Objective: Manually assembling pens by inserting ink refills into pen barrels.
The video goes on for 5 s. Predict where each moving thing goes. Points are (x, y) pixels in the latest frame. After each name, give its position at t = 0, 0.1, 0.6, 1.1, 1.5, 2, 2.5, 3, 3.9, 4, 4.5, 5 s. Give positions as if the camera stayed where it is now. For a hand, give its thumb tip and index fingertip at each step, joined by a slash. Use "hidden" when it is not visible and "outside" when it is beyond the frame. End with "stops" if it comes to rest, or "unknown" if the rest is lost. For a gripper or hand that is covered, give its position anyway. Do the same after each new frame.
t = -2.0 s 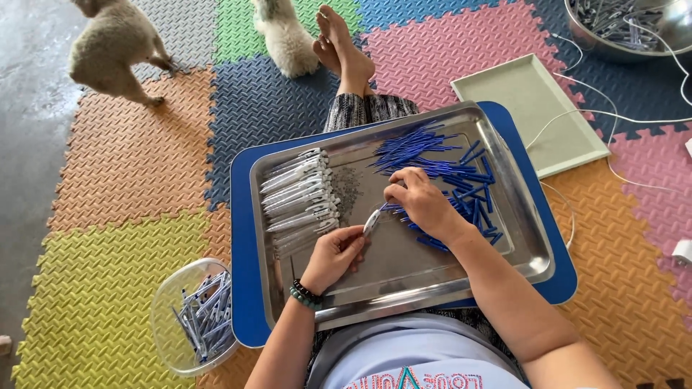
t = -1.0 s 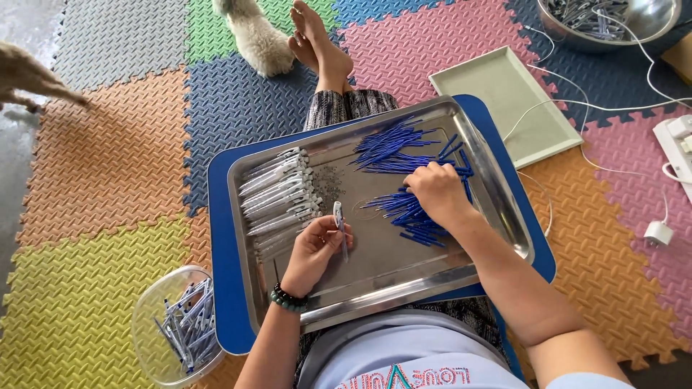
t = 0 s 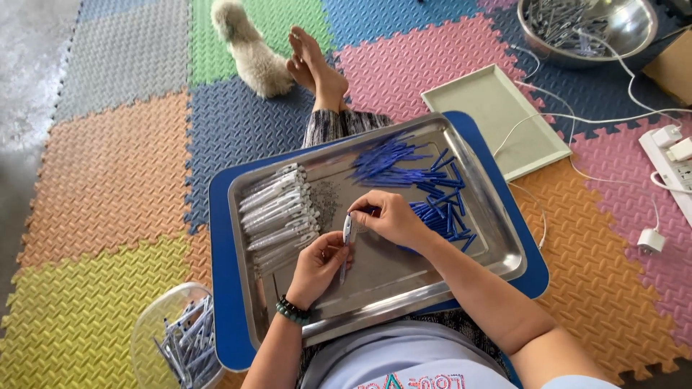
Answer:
right hand: (353, 216)/(352, 212) (353, 215)/(352, 211) (355, 221)/(355, 218) (365, 222)/(361, 222) (363, 217)/(362, 200) (363, 204)/(360, 197) (364, 205)/(360, 201) (364, 206)/(359, 203) (360, 214)/(358, 222) (361, 214)/(362, 226) (360, 211)/(365, 229) (364, 209)/(372, 231)

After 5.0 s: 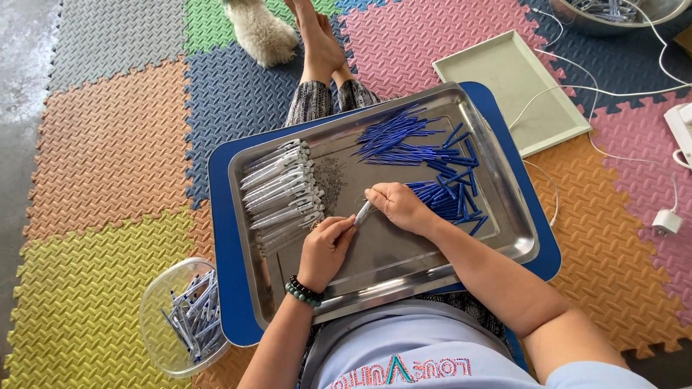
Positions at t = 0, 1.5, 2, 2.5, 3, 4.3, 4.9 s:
left hand: (354, 229)/(356, 221) (200, 279)/(191, 269) (297, 225)/(300, 208) (292, 222)/(295, 210) (356, 222)/(351, 193) (362, 227)/(359, 195) (358, 216)/(351, 190)
right hand: (368, 188)/(377, 210) (348, 196)/(332, 185) (367, 193)/(367, 190) (374, 194)/(366, 186) (369, 180)/(370, 174) (387, 195)/(379, 187) (413, 189)/(416, 184)

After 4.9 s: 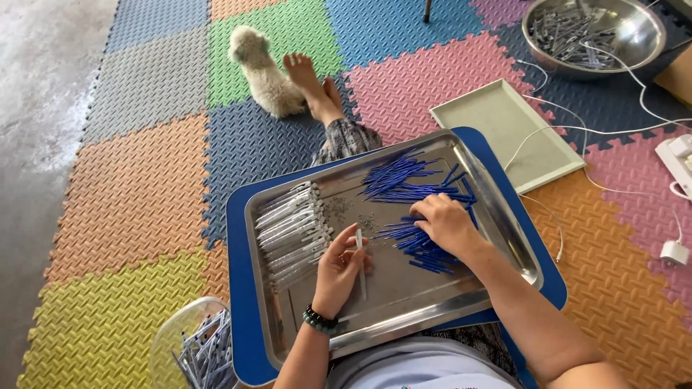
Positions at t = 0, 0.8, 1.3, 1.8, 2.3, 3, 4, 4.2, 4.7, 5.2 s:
blue ink refill: hidden (395, 228) (385, 224) (378, 230) hidden hidden hidden hidden hidden hidden
left hand: (363, 251)/(356, 226) (359, 250)/(355, 225) (358, 251)/(358, 227) (369, 262)/(373, 236) (358, 251)/(360, 227) (362, 255)/(363, 233) (360, 255)/(365, 241) stops
right hand: (415, 224)/(418, 219) (408, 215)/(408, 216) (398, 218)/(394, 218) (382, 217)/(378, 208) (416, 213)/(420, 211) (371, 217)/(369, 205) (372, 213)/(373, 213) (370, 214)/(373, 217) (371, 217)/(377, 222) (374, 216)/(370, 219)

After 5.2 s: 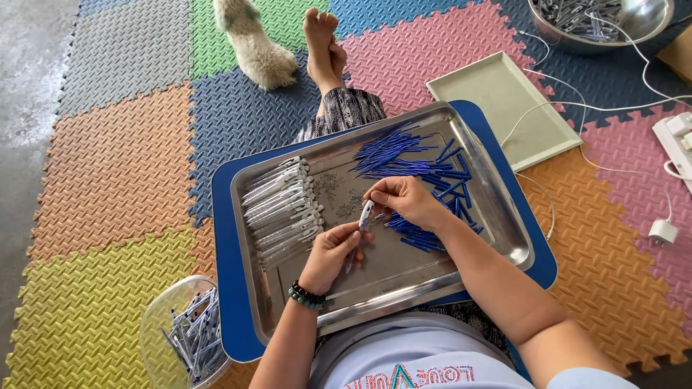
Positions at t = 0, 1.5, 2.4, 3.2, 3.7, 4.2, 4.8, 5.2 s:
left hand: (357, 233)/(363, 222) (300, 233)/(303, 224) (352, 225)/(346, 210) (353, 229)/(353, 212) (353, 231)/(355, 213) (354, 230)/(339, 196) (363, 236)/(357, 205) (363, 239)/(364, 212)
right hand: (371, 194)/(367, 197) (372, 215)/(367, 209) (358, 227)/(357, 219) (372, 188)/(371, 184) (368, 201)/(366, 201) (451, 190)/(449, 185) (379, 201)/(373, 198) (375, 187)/(370, 184)

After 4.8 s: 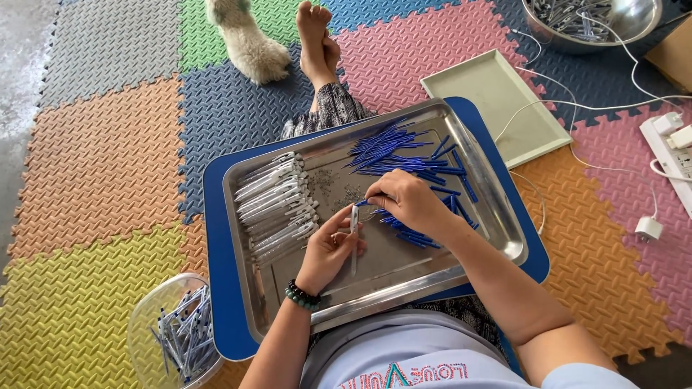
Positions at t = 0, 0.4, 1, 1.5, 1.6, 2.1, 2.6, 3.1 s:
blue pen plunger: (365, 201) (366, 197) (361, 203) hidden hidden hidden (393, 169) hidden
left hand: (356, 235)/(350, 205) (356, 238)/(357, 211) (351, 234)/(353, 215) (354, 235)/(354, 215) (355, 236)/(354, 215) (352, 234)/(355, 219) (352, 236)/(354, 219) (346, 230)/(342, 210)
right hand: (372, 200)/(366, 197) (367, 186)/(363, 183) (363, 198)/(359, 204) (365, 190)/(362, 195) (364, 188)/(361, 193) (370, 193)/(364, 197) (403, 153)/(396, 152) (383, 204)/(387, 198)

